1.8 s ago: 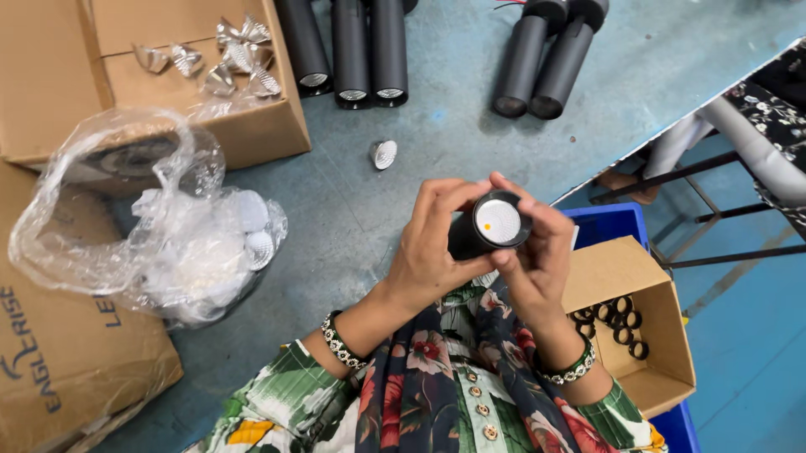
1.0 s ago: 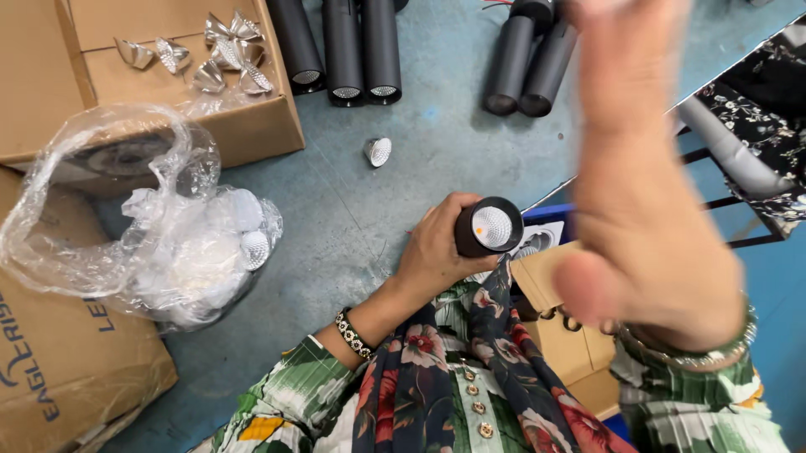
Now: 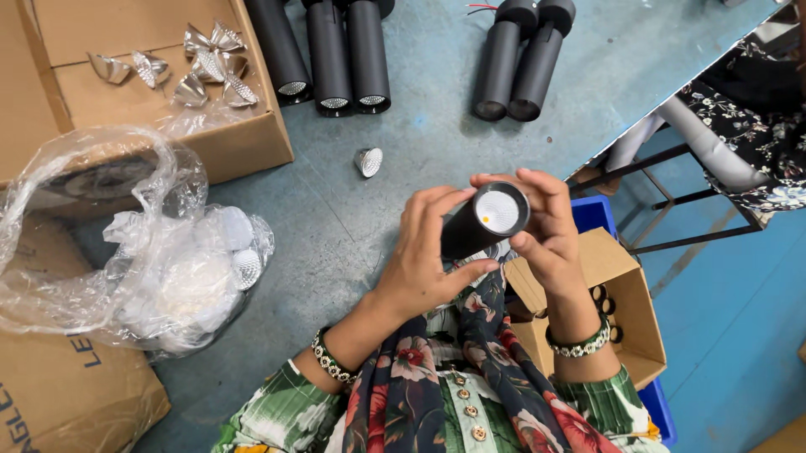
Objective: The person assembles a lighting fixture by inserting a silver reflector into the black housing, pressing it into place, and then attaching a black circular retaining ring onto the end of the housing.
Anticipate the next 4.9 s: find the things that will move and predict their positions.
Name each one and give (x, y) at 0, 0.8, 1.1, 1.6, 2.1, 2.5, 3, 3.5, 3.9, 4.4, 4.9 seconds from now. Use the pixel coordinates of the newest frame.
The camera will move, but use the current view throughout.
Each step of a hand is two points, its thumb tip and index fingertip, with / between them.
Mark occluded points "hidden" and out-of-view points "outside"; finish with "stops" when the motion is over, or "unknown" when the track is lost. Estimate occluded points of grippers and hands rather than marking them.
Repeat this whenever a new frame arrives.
black cylindrical light housing with reflector: (481, 223) (487, 181) (488, 174) (489, 184) (493, 190) (501, 204) (490, 234) (484, 233) (489, 216) (499, 215) (500, 210)
black retaining ring: (500, 210) (513, 145) (516, 131) (513, 152) (516, 166) (522, 193) (507, 232) (513, 240) (500, 212) (512, 209) (515, 205)
left hand: (497, 266)/(464, 189) (517, 187)/(497, 121) (520, 172)/(500, 110) (515, 195)/(500, 126) (514, 209)/(504, 139) (525, 236)/(508, 163) (499, 209)/(501, 200) (509, 217)/(501, 214) (489, 187)/(486, 187) (516, 184)/(510, 170) (521, 183)/(527, 171)
right hand: (508, 235)/(522, 169) (519, 167)/(535, 131) (521, 151)/(535, 119) (512, 177)/(535, 139) (513, 194)/(538, 160) (545, 206)/(543, 162) (532, 206)/(492, 185) (524, 214)/(491, 201) (523, 226)/(507, 170) (488, 236)/(519, 224) (490, 236)/(528, 214)

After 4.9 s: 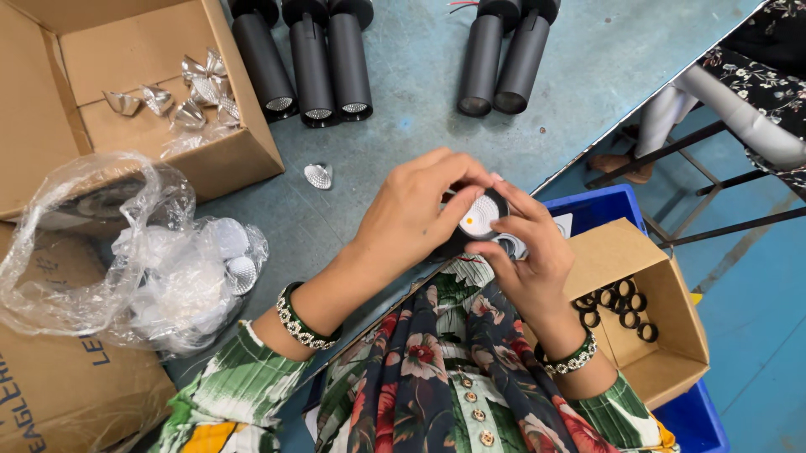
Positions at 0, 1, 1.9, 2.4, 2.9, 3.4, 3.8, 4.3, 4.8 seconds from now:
black cylindrical light housing with reflector: (466, 219) (472, 214) (471, 212) (453, 212) (453, 211) (447, 214) (458, 213) (424, 204) (417, 203)
black retaining ring: (481, 213) (493, 201) (480, 202) (464, 195) (466, 192) (456, 201) (478, 190) (429, 182) (423, 182)
left hand: (480, 191)/(486, 179) (493, 195)/(506, 176) (477, 233)/(478, 218) (471, 188)/(459, 157) (472, 167)/(473, 153) (458, 175)/(461, 151) (506, 55)/(492, 28) (436, 158)/(446, 141) (423, 155)/(433, 127)
right hand: (463, 244)/(498, 220) (459, 241)/(503, 174) (464, 234)/(477, 182) (442, 232)/(458, 174) (437, 222)/(462, 168) (419, 213)/(447, 161) (434, 204)/(454, 171) (412, 215)/(429, 141) (394, 194)/(411, 156)

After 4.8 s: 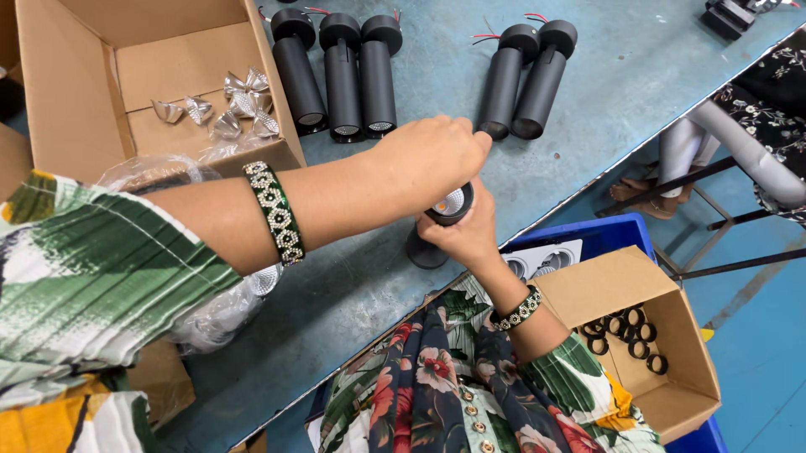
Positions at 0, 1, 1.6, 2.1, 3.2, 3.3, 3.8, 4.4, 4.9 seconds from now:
black cylindrical light housing with reflector: (441, 220) (452, 236) (452, 236) (456, 238) (451, 244) (449, 245) (437, 249) (449, 239) (454, 242)
black retaining ring: (448, 200) (460, 220) (459, 219) (462, 221) (456, 228) (453, 230) (433, 229) (432, 181) (368, 230)
left hand: (450, 175)/(461, 150) (451, 242)/(445, 229) (454, 242)/(444, 225) (440, 243)/(442, 234) (435, 254)/(469, 204) (431, 249)/(461, 208) (429, 257)/(445, 203) (433, 176)/(465, 169) (360, 244)/(382, 219)
right hand: (419, 210)/(438, 176) (440, 243)/(439, 198) (440, 242)/(436, 205) (454, 255)/(450, 220) (425, 267)/(433, 222) (424, 267)/(431, 225) (416, 270)/(421, 216) (424, 260)/(432, 212) (426, 268)/(434, 217)

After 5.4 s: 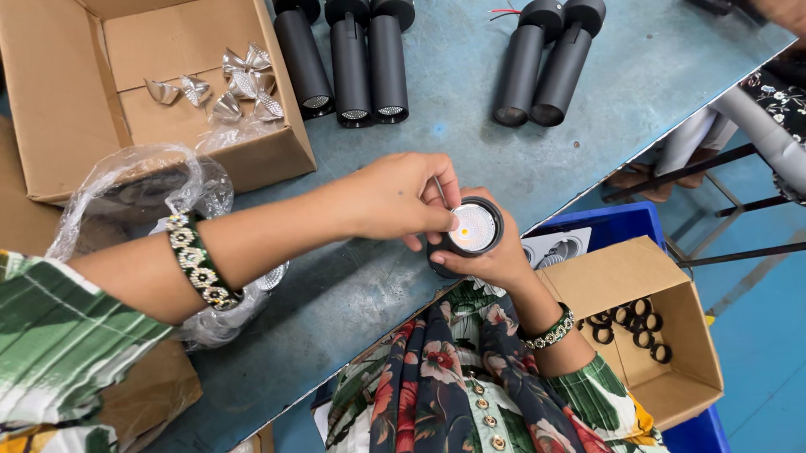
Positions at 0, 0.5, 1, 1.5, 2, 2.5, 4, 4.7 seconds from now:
black cylindrical light housing with reflector: (466, 234) (466, 235) (468, 234) (466, 237) (469, 249) (474, 251) (473, 255) (478, 260)
left hand: (456, 223)/(452, 206) (453, 213)/(448, 195) (461, 215)/(454, 190) (464, 232)/(455, 199) (464, 255)/(459, 210) (467, 252)/(465, 211) (462, 245)/(453, 225) (469, 252)/(462, 228)
right hand: (437, 258)/(450, 206) (436, 258)/(451, 207) (437, 257)/(453, 202) (435, 261)/(456, 202) (459, 275)/(511, 256) (463, 272)/(493, 246) (455, 280)/(482, 252) (461, 286)/(503, 258)

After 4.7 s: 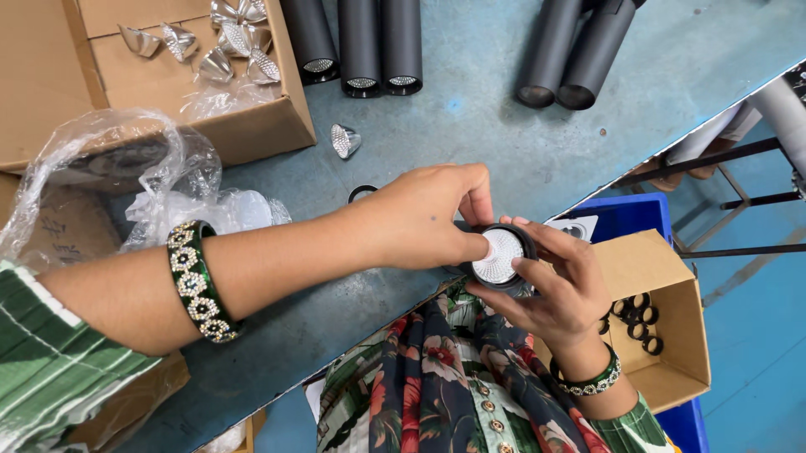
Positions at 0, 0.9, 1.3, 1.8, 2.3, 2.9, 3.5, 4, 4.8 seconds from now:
black cylindrical light housing with reflector: (491, 257) (490, 258) (487, 250) (496, 250) (494, 256) (481, 244) (481, 247) (474, 241) (484, 219)
black retaining ring: (365, 198) (365, 198) (365, 198) (365, 198) (365, 198) (365, 198) (365, 198) (365, 198) (377, 215)
left hand: (484, 250)/(476, 221) (484, 247)/(470, 221) (479, 242)/(468, 223) (486, 246)/(475, 217) (494, 247)/(475, 222) (487, 210)/(475, 216) (480, 210)/(474, 215) (467, 220)/(462, 215) (378, 224)/(373, 191)
right hand: (469, 283)/(519, 257) (466, 280)/(514, 255) (462, 277)/(507, 259) (473, 278)/(504, 263) (467, 284)/(505, 268) (465, 272)/(520, 247) (465, 264)/(496, 245) (464, 260)/(516, 234) (488, 280)/(579, 224)

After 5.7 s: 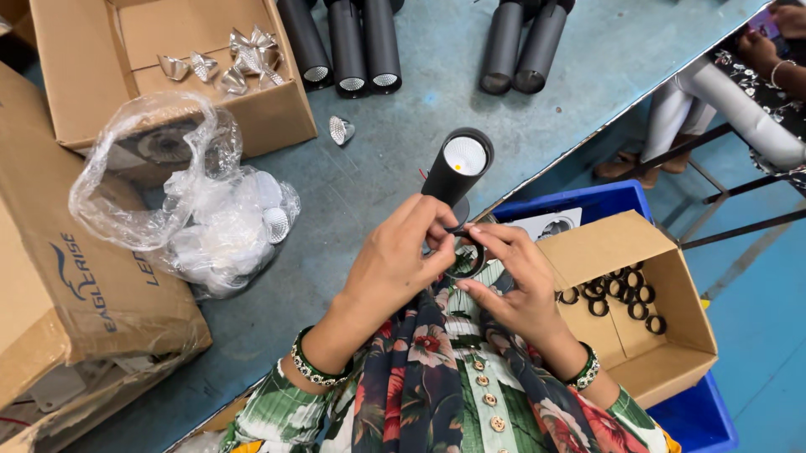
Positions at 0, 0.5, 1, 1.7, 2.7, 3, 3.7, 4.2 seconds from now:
black cylindrical light housing with reflector: (455, 172) (455, 172) (455, 172) (459, 187) (480, 197) (484, 197) (493, 192) (490, 192)
black retaining ring: (461, 254) (494, 231) (477, 183) (462, 150) (420, 126) (414, 127) (403, 131) (399, 124)
left hand: (453, 238)/(448, 219) (455, 251)/(467, 219) (482, 238)/(467, 182) (442, 218)/(418, 112) (457, 206)/(444, 148) stops
right hand: (459, 284)/(474, 231) (484, 271)/(507, 220) (502, 239)/(506, 178) (490, 207)/(505, 156) (462, 193)/(495, 100) (464, 191)/(503, 90) (459, 194)/(473, 120) (455, 186)/(447, 132)

